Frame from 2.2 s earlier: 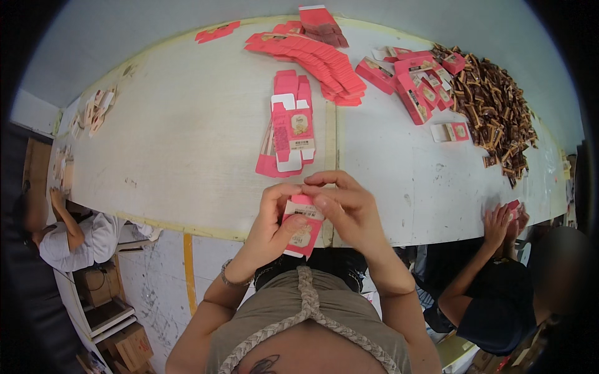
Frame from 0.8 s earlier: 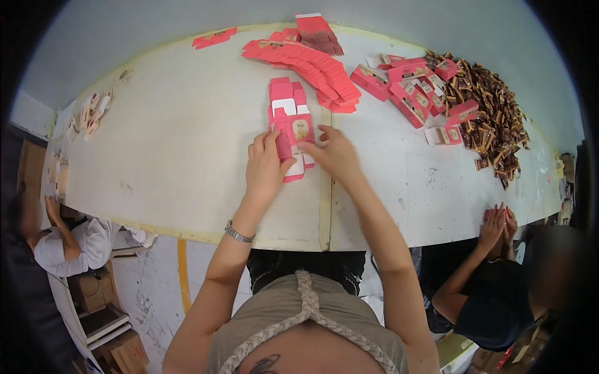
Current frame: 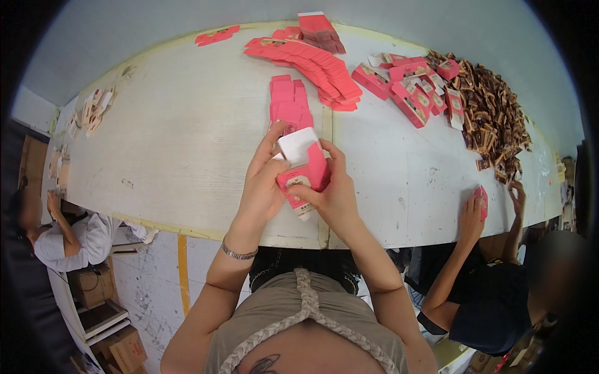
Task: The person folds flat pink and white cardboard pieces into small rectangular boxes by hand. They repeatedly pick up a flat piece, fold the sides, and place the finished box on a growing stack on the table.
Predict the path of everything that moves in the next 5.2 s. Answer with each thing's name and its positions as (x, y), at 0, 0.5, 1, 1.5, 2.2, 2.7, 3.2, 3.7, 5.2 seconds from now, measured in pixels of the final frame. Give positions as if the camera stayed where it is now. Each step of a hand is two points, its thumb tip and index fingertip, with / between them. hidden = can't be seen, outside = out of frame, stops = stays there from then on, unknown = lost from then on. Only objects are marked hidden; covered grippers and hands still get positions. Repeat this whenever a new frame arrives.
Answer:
stack of flat pink box blanks: (290, 112) (290, 112) (290, 112) (290, 112) (291, 127) (281, 120) (271, 118) (266, 112) (279, 128)
pink and white cardboard box: (303, 176) (300, 191) (297, 211) (297, 219) (411, 147) stops
left hand: (286, 158)/(280, 124) (308, 207)/(294, 180) (304, 213)/(284, 183) (305, 220)/(288, 186) (281, 146)/(260, 130) (282, 112)/(278, 121) (268, 98)/(270, 103) (207, 102)/(232, 95) (280, 137)/(263, 115)
right hand: (291, 188)/(321, 142) (301, 186)/(306, 186) (306, 188)/(300, 180) (308, 197)/(299, 184) (298, 144)/(318, 125) (284, 120)/(291, 116) (270, 112)/(288, 98) (284, 133)/(284, 111) (307, 150)/(309, 149)

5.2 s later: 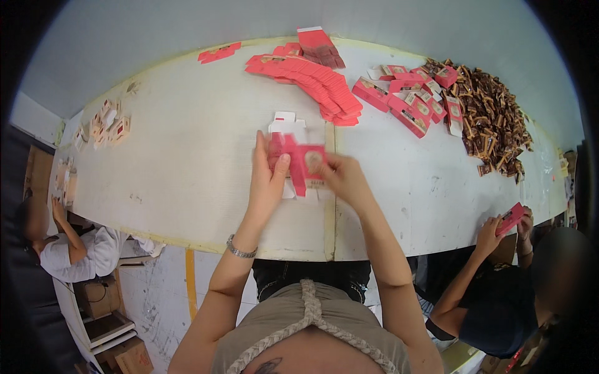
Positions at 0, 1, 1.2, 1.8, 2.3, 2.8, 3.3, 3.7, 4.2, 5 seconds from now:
pink and white cardboard box: (307, 165) (312, 234) (312, 232) (350, 206) (414, 160) stops
pink and white cardboard box: hidden (290, 160) (290, 160) (290, 160) (302, 163) (294, 174) (307, 197) (300, 208) (300, 228) (361, 192)
left hand: (286, 153)/(269, 132) (310, 222)/(304, 196) (311, 229)/(296, 200) (296, 212)/(290, 187) (286, 167)/(275, 148) (287, 164)/(289, 140) (314, 209)/(288, 170) (305, 214)/(293, 190) (307, 229)/(285, 194) (306, 208)/(299, 186)
right hand: (312, 166)/(314, 165) (316, 202)/(318, 194) (318, 203)/(315, 197) (372, 199)/(369, 184) (310, 153)/(316, 155) (299, 194)/(307, 161) (306, 196)/(313, 185) (307, 192)/(313, 184) (313, 206)/(304, 194) (375, 195)/(367, 185)

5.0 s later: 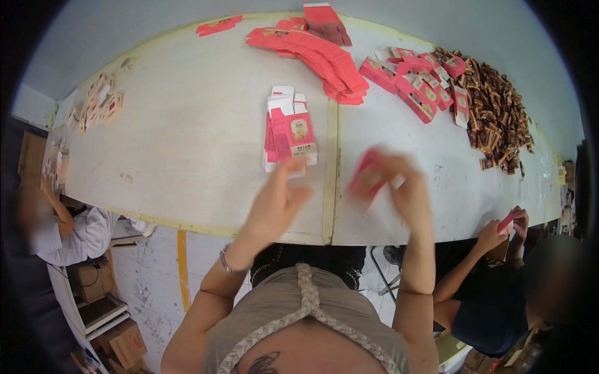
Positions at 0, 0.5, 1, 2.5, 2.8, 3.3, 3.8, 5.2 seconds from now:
pink and white cardboard box: (368, 175) (468, 161) (468, 161) (468, 161) (468, 161) (468, 161) (468, 161) hidden
pink and white cardboard box: (294, 134) (312, 126) (297, 156) (312, 215) (308, 223) (432, 145) stops
pink and white cardboard box: hidden (297, 156) (297, 156) (297, 156) (297, 156) (305, 168) (307, 186) (307, 195)
left hand: (307, 188)/(300, 164) (285, 147)/(273, 129) (283, 131)/(290, 116) (310, 213)/(298, 177) (309, 212)/(311, 189) (306, 159)/(293, 135) (299, 157)/(299, 123) (311, 200)/(297, 167)
right hand: (380, 179)/(372, 169) (315, 130)/(321, 136) (293, 171)/(308, 137) (324, 192)/(315, 174) (321, 221)/(313, 193) (312, 164)/(326, 153) (298, 196)/(321, 157) (318, 167)/(309, 161)

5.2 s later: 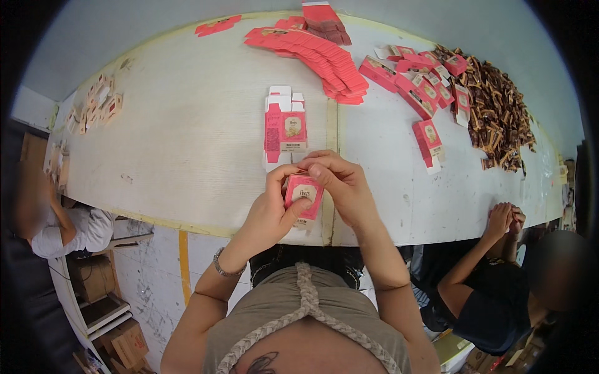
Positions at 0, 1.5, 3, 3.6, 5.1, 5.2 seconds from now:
pink and white cardboard box: (303, 196) (426, 124) stops
pink and white cardboard box: (287, 131) (308, 120) (298, 196) (305, 221) (430, 88) (430, 88)
pink and white cardboard box: hidden hidden (313, 126) (313, 126) (320, 169) (323, 165)
left hand: (307, 201)/(293, 169) (279, 136)/(263, 119) (310, 198)/(302, 162) (311, 221)/(306, 189) (296, 166)/(291, 128) (303, 174)/(291, 132)
right hand: (314, 168)/(305, 162) (313, 127)/(318, 127) (324, 160)/(318, 158) (323, 212)/(314, 191) (306, 173)/(333, 139) (309, 171)/(334, 139)

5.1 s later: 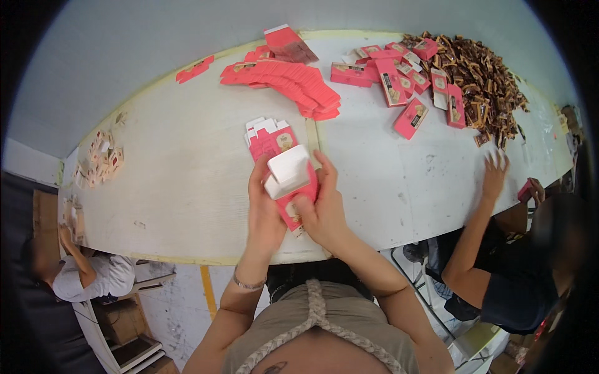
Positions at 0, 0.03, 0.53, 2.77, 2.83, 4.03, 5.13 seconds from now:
pink and white cardboard box: (294, 190) (295, 186) (298, 216) (416, 106) stops
pink and white cardboard box: (276, 144) (276, 144) (276, 144) (288, 216) (288, 219) (501, 180) (501, 180)
pink and white cardboard box: hidden hidden hidden (270, 158) (270, 158) (282, 153) (295, 206)
left hand: (277, 191)/(269, 157) (284, 197)/(270, 160) (300, 216)/(284, 190) (301, 214)/(286, 187) (302, 216)/(286, 188) (272, 172)/(257, 154) (292, 206)/(289, 183)
right hand: (290, 195)/(310, 159) (292, 193)/(311, 158) (300, 192)/(303, 186) (307, 183)/(309, 181) (308, 182)/(308, 183) (287, 151)/(300, 147) (297, 197)/(305, 181)

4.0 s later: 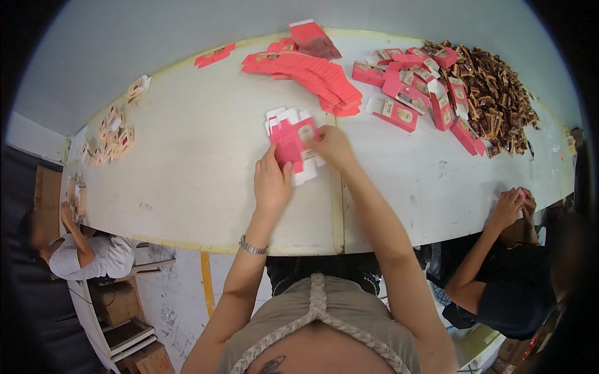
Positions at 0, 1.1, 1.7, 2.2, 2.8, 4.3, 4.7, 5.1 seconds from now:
pink and white cardboard box: (299, 145) (314, 197) (310, 211) (308, 227) (422, 157) stops
pink and white cardboard box: hidden (295, 144) (295, 144) (295, 144) (309, 137) (309, 209) (312, 222) (427, 67)
left hand: (288, 163)/(274, 144) (309, 198)/(307, 175) (315, 215)/(295, 185) (314, 217)/(308, 197) (288, 155)/(273, 141) (320, 214)/(297, 182) (317, 210)/(308, 188) (291, 164)/(276, 150)
right hand: (304, 144)/(316, 141) (315, 189)/(325, 174) (315, 193)/(312, 182) (323, 214)/(316, 200) (311, 142)/(322, 141) (318, 187)/(310, 178) (328, 209)/(316, 193) (301, 144)/(315, 129)

